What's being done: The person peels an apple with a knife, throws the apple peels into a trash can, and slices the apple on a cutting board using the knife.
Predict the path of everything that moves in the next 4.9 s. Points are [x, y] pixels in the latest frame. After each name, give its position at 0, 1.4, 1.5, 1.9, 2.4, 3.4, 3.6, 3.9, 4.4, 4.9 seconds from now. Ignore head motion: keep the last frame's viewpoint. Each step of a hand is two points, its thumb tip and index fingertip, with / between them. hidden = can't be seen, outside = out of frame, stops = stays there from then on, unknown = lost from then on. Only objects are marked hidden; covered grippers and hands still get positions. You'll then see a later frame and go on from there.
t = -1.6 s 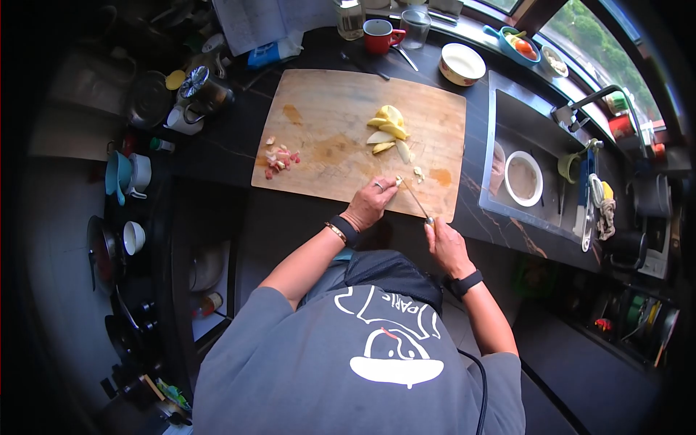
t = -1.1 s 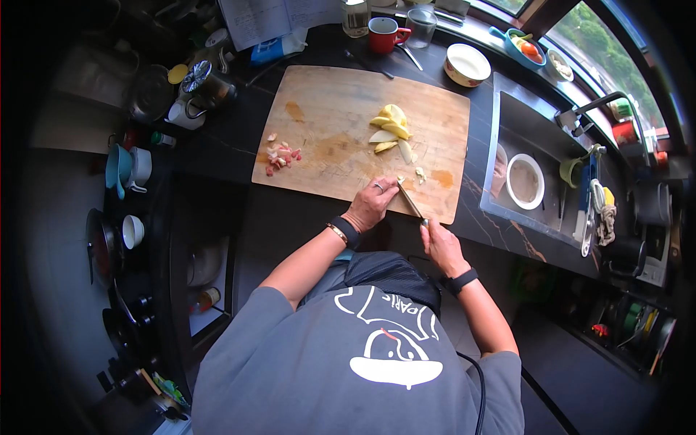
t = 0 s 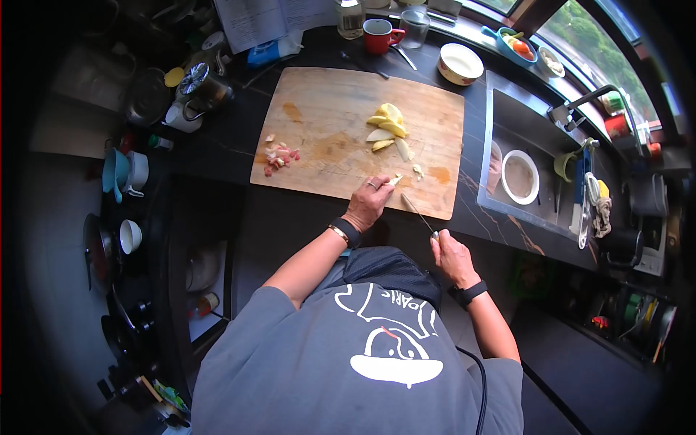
kitchen knife: [422, 217] [406, 202] [401, 197] [416, 214] [399, 197] [398, 198] [407, 208] [410, 210] [399, 202] [405, 210]
right hand: [432, 239]/[441, 239] [414, 220]/[423, 220] [411, 218]/[420, 217] [427, 237]/[436, 236] [410, 217]/[419, 217] [408, 219]/[417, 218] [418, 230]/[427, 229] [422, 233]/[431, 233] [410, 223]/[419, 223] [414, 228]/[424, 230]

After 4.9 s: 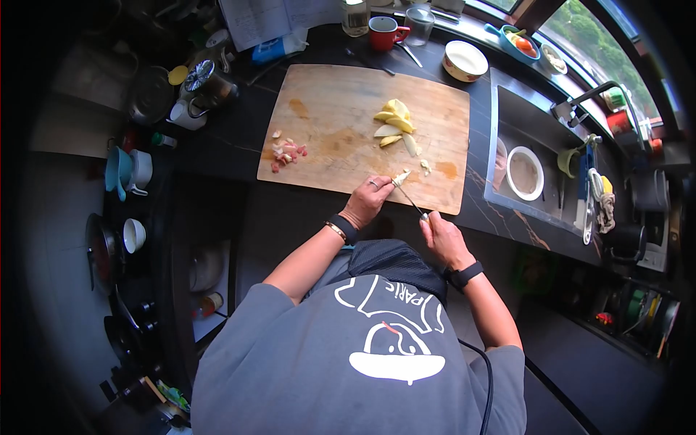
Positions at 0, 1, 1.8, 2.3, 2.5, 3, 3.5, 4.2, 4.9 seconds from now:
kitchen knife: [413, 204] [425, 191] [433, 179] [432, 177] [419, 188] [419, 189] [434, 177] [421, 194] [420, 190]
pale apple strips: [400, 178] [411, 164] [423, 160] hidden hidden hidden hidden hidden hidden
peeled apple slice: [389, 141] [389, 141] [392, 140] [398, 182] [400, 184] [399, 184] [397, 152] [382, 178] [407, 180]
small peeled apple wedge: [390, 139] [390, 139] [395, 138] [400, 180] [401, 184] [401, 183] [401, 148] [395, 149] [395, 149]
left hand: [386, 192]/[392, 185] [395, 186]/[399, 180] [389, 150]/[386, 139] [386, 180]/[388, 175] [389, 184]/[395, 178] [388, 189]/[395, 180] [392, 150]/[389, 150] [366, 182]/[372, 177] [396, 188]/[403, 179]
right hand: [423, 223]/[433, 224] [436, 213]/[441, 215] [441, 202]/[445, 207] [441, 198]/[446, 203] [432, 206]/[440, 209] [432, 209]/[441, 211] [444, 201]/[450, 204] [437, 211]/[443, 216] [435, 212]/[443, 211]

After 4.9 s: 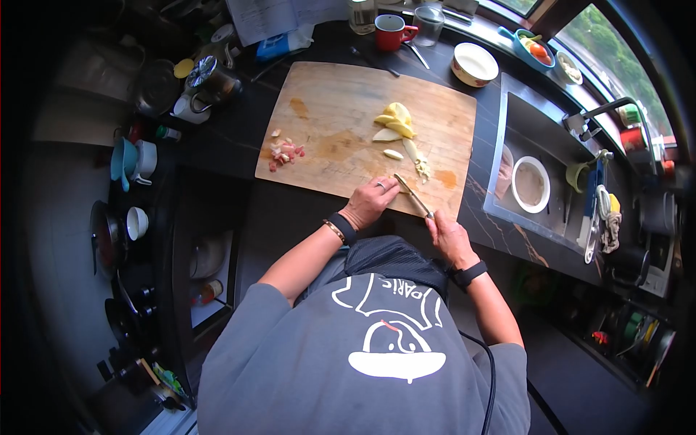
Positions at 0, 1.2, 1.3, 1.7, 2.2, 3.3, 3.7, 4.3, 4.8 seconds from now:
kitchen knife: [415, 198] [429, 217] [435, 223] [409, 197] [438, 232] [428, 223] [432, 206] [415, 199] [415, 196]
right hand: [429, 221]/[438, 222] [441, 239]/[450, 238] [445, 243]/[455, 242] [420, 217]/[431, 218] [449, 253]/[459, 252] [440, 246]/[448, 246] [443, 232]/[450, 233] [428, 222]/[436, 224] [425, 219]/[435, 220]

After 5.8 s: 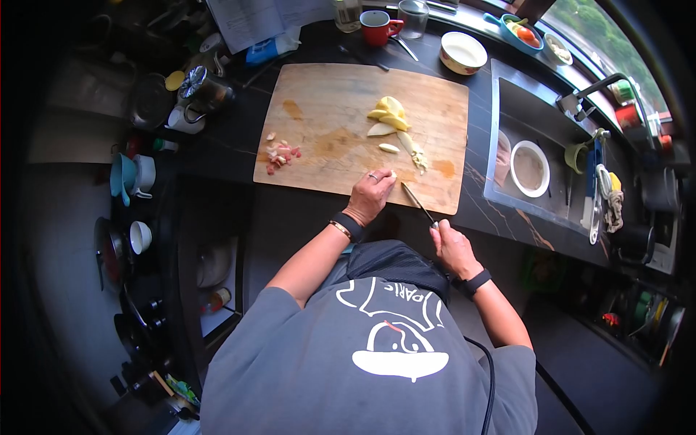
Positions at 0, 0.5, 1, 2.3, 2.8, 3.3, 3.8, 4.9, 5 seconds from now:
kitchen knife: [421, 207] [404, 189] [415, 198] [404, 192] [409, 197] [412, 205] [401, 194] [412, 206] [416, 204]
right hand: [431, 229]/[440, 229] [416, 210]/[426, 211] [425, 222]/[436, 221] [416, 215]/[425, 215] [419, 221]/[430, 220] [422, 226]/[433, 225] [413, 217]/[423, 216] [425, 228]/[435, 227] [427, 227]/[438, 226]

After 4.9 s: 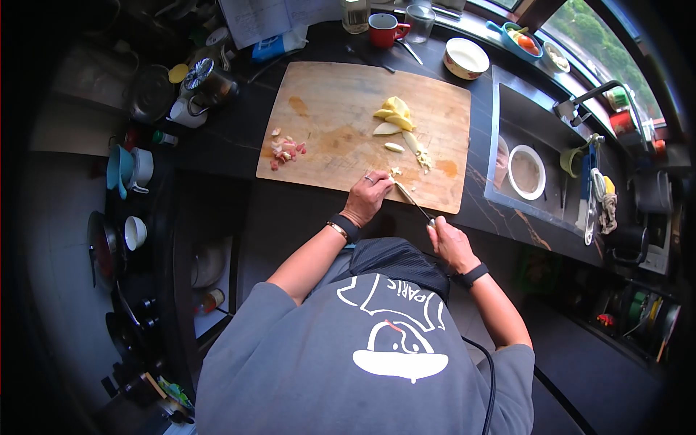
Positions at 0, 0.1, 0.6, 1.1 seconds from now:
right hand: [429, 226]/[438, 226] [431, 225]/[441, 224] [423, 213]/[432, 214] [417, 212]/[427, 212]

